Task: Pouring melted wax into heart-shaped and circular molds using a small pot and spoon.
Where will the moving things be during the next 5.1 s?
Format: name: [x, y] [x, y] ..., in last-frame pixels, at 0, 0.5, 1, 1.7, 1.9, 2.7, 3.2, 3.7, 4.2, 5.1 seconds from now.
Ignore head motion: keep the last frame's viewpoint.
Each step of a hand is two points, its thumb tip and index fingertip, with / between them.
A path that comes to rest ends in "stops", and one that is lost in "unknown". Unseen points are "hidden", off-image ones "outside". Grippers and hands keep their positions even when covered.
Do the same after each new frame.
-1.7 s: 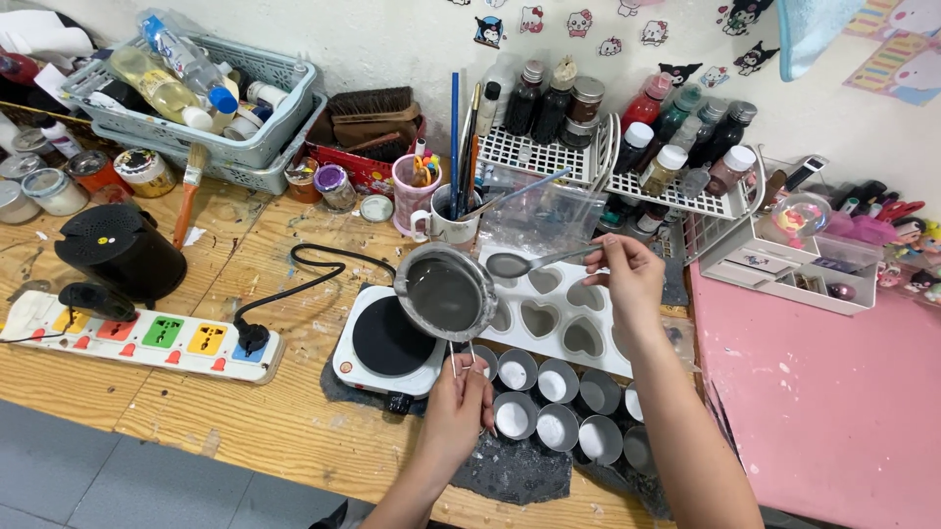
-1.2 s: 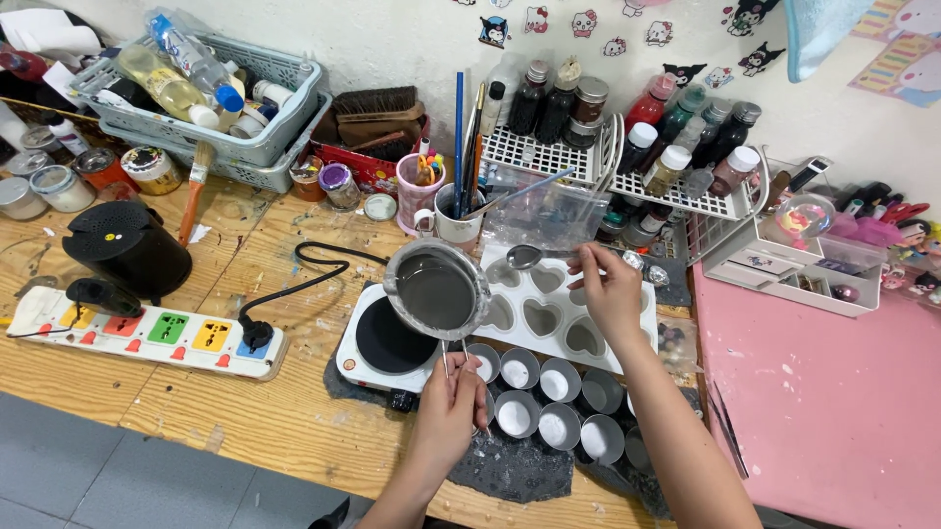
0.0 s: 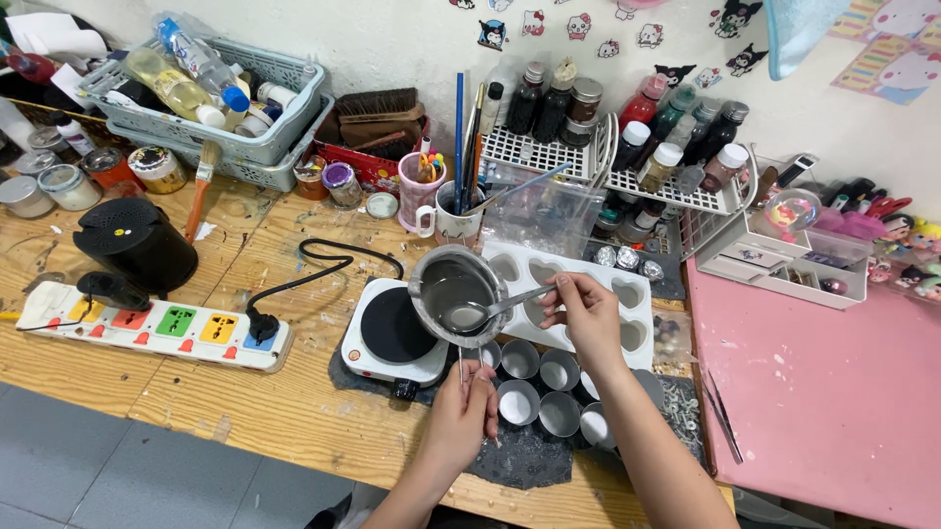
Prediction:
small steel melting pot with wire handle: [457, 297] [429, 295] [412, 288] [453, 290] [465, 289] [429, 278] [427, 281] [452, 288] [450, 293] [427, 296]
metal spoon: [507, 304] [538, 289] [558, 290] [528, 278] [517, 291] [554, 253] [557, 252] [514, 285] [516, 293] [550, 293]
left hand: [487, 373]/[494, 379] [461, 367]/[472, 372] [444, 359]/[457, 362] [479, 359]/[488, 367] [487, 358]/[498, 367] [457, 344]/[470, 352] [454, 345]/[467, 354] [478, 359]/[488, 368] [474, 366]/[485, 374] [454, 364]/[466, 372]
right hand: [564, 278]/[548, 283] [606, 270]/[589, 274] [595, 282]/[581, 279] [591, 278]/[577, 274] [561, 283]/[550, 280] [615, 238]/[598, 242] [598, 247]/[585, 246] [554, 280]/[544, 275] [582, 268]/[566, 272] [603, 282]/[588, 284]

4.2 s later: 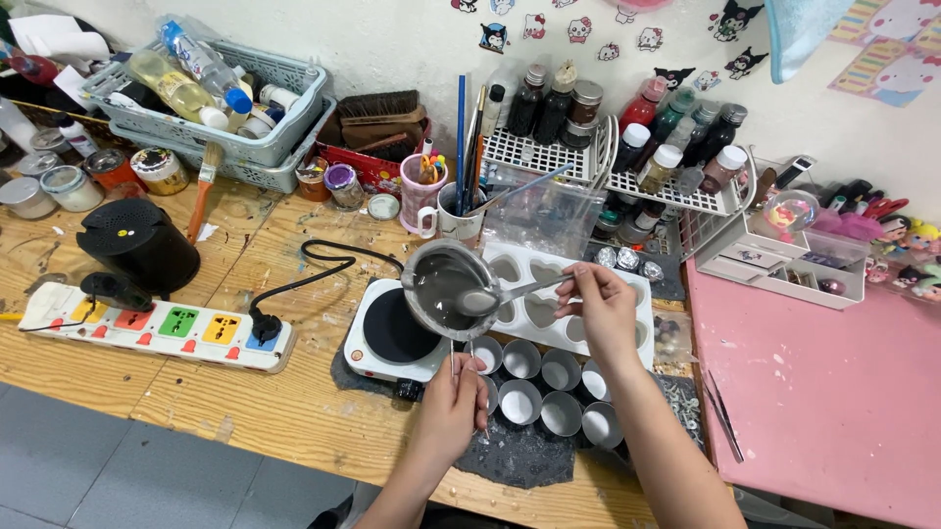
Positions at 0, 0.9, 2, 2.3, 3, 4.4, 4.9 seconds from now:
small steel melting pot with wire handle: [450, 292] [427, 296] [553, 327] [525, 314] [511, 312] [581, 371] [597, 380]
metal spoon: [516, 292] [549, 293] [614, 344] [647, 334] [664, 333] [620, 399] [639, 411]
left hand: [475, 364]/[485, 372] [454, 363]/[466, 371] [553, 400]/[558, 414] [533, 385]/[540, 394] [523, 382]/[531, 390] [557, 452]/[559, 465] [574, 461]/[575, 474]
right hand: [582, 267]/[565, 272] [602, 281]/[587, 283] [688, 345]/[668, 344] [720, 340]/[698, 338] [712, 342]/[699, 336] [690, 417]/[673, 408] [717, 427]/[699, 419]

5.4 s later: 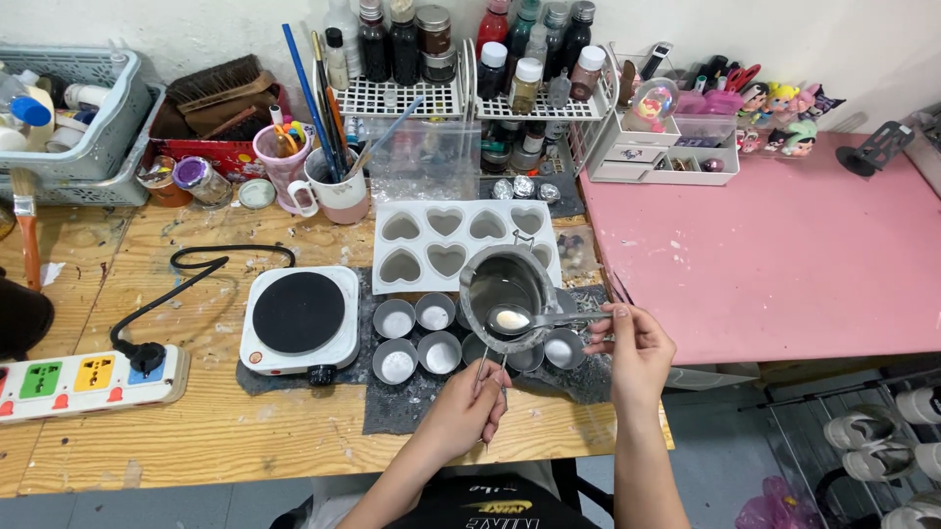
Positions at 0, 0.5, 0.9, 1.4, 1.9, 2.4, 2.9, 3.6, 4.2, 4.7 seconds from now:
small steel melting pot with wire handle: [506, 300] [482, 292] [474, 291] [493, 298] [505, 302] [486, 296] [464, 293] [481, 299] [480, 300] [450, 291]
metal spoon: [553, 319] [607, 309] [612, 308] [581, 309] [550, 321] [596, 308] [609, 304] [552, 306] [525, 317] [547, 302]
left hand: [500, 376]/[505, 389] [485, 369]/[493, 377] [481, 367]/[488, 376] [494, 377]/[502, 384] [502, 380]/[508, 390] [488, 374]/[494, 381] [472, 368]/[480, 378] [484, 378]/[490, 385] [481, 381]/[487, 389] [461, 369]/[467, 378]
right hand: [622, 307]/[605, 307] [677, 315]/[662, 310] [658, 326]/[649, 317] [652, 330]/[640, 320] [609, 318]/[596, 315] [671, 310]/[655, 308] [655, 321]/[644, 314] [607, 324]/[594, 316] [587, 304]/[572, 305] [616, 290]/[600, 292]

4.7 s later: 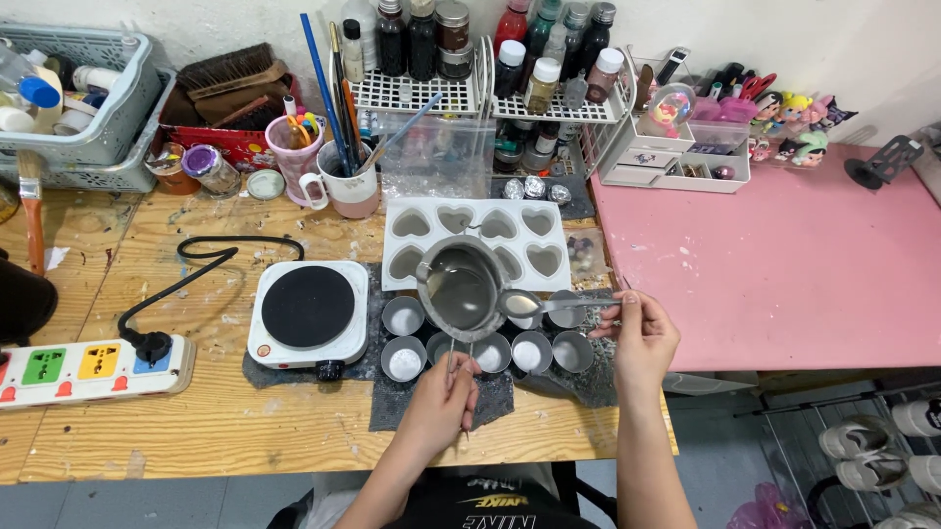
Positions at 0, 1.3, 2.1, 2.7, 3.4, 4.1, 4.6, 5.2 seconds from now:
small steel melting pot with wire handle: [463, 288] [477, 290] [478, 291] [441, 286] [467, 289] [462, 291] [450, 292] [435, 287]
metal spoon: [560, 303] [539, 299] [554, 304] [585, 306] [624, 304] [597, 302] [495, 305] [505, 298]
left hand: [472, 367]/[477, 376] [481, 372]/[486, 377] [480, 373]/[485, 380] [455, 360]/[462, 371] [474, 366]/[479, 376] [468, 369]/[476, 378] [457, 374]/[463, 382] [444, 370]/[451, 374]
right hand: [631, 294]/[614, 296] [590, 311]/[580, 307] [624, 294]/[608, 296] [640, 303]/[628, 299] [682, 316]/[671, 310] [674, 321]/[658, 312] [542, 305]/[532, 301] [572, 281]/[556, 285]

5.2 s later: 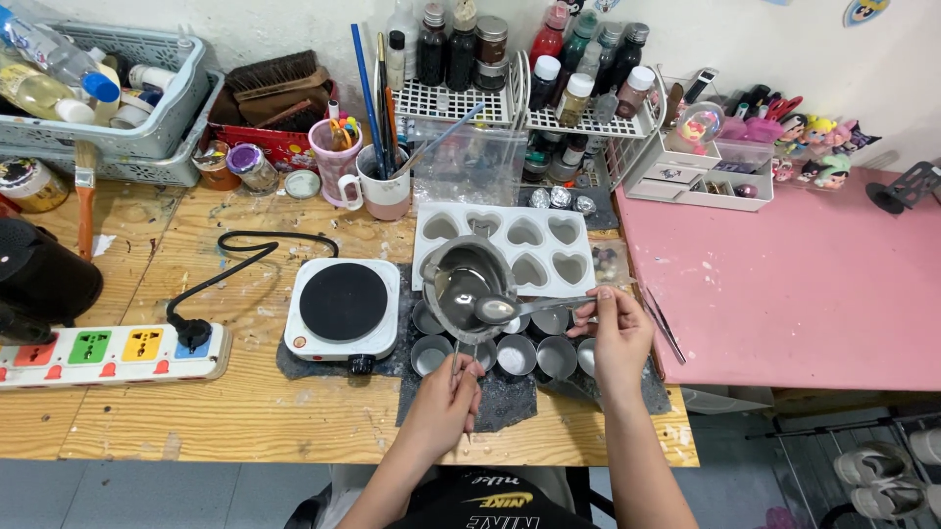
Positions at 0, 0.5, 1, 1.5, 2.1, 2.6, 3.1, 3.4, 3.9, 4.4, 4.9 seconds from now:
small steel melting pot with wire handle: [469, 289] [444, 285] [440, 286] [442, 289] [432, 291] [397, 285] [386, 285] [386, 289] [402, 292] [383, 293] [332, 291]
metal spoon: [537, 304] [567, 307] [553, 309] [509, 289] [488, 301] [523, 295] [509, 302] [509, 286] [447, 299] [451, 290] [476, 291]
left hand: [475, 372]/[481, 377] [458, 360]/[463, 371] [454, 363]/[459, 374] [452, 369]/[458, 378] [440, 372]/[446, 381] [413, 364]/[422, 374] [405, 363]/[415, 374] [405, 367]/[415, 378] [416, 378]/[423, 383] [400, 372]/[409, 384] [359, 366]/[372, 375]
right hand: [605, 291]/[589, 294] [630, 299]/[614, 297] [593, 321]/[586, 316] [559, 302]/[551, 294] [549, 278]/[533, 282] [586, 279]/[569, 283] [543, 309]/[536, 305] [577, 287]/[563, 283] [495, 284]/[484, 284] [517, 262]/[502, 267] [526, 273]/[512, 274]

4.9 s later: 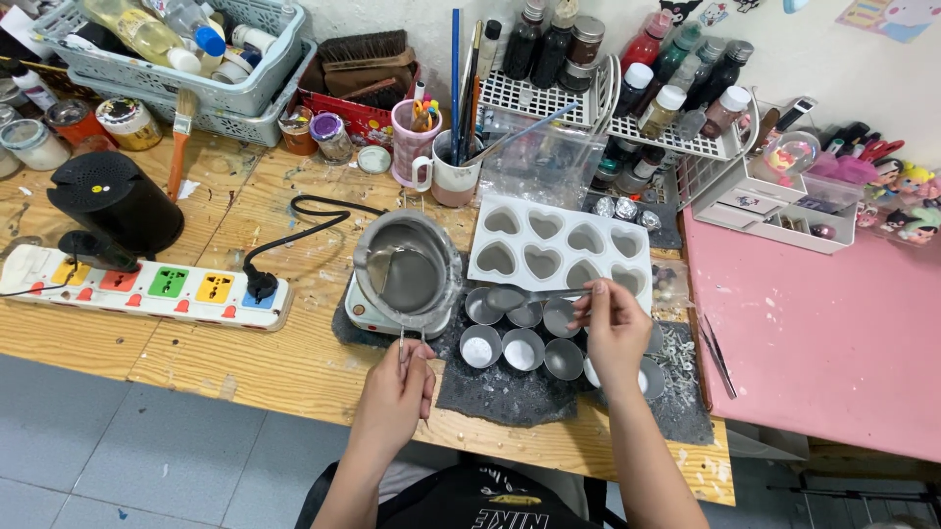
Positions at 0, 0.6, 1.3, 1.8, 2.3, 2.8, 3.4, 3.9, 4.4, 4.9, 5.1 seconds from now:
small steel melting pot with wire handle: [407, 272] [417, 279] [454, 299] [439, 298] [414, 293] [437, 301] [502, 312] [505, 315] [476, 303] stops
metal spoon: [544, 295] [550, 295] [504, 312] [522, 317] [537, 337] [554, 327] [545, 329] [552, 337] [588, 349] [575, 356] [574, 354]
left hand: [423, 350]/[433, 360] [429, 363]/[437, 373] [452, 391]/[457, 397] [441, 387]/[446, 395] [422, 379]/[428, 387] [440, 388]/[444, 397] [490, 401]/[491, 407] [494, 401]/[495, 408] [472, 390]/[474, 395] stops
right hand: [599, 286]/[584, 285] [612, 304]/[599, 297] [558, 309]/[545, 306] [596, 301]/[577, 303] [588, 336]/[576, 331] [631, 336]/[615, 330] [602, 343]/[591, 335] [628, 328]/[609, 329] [657, 351]/[641, 345] [617, 377]/[614, 373] [627, 376]/[619, 371]

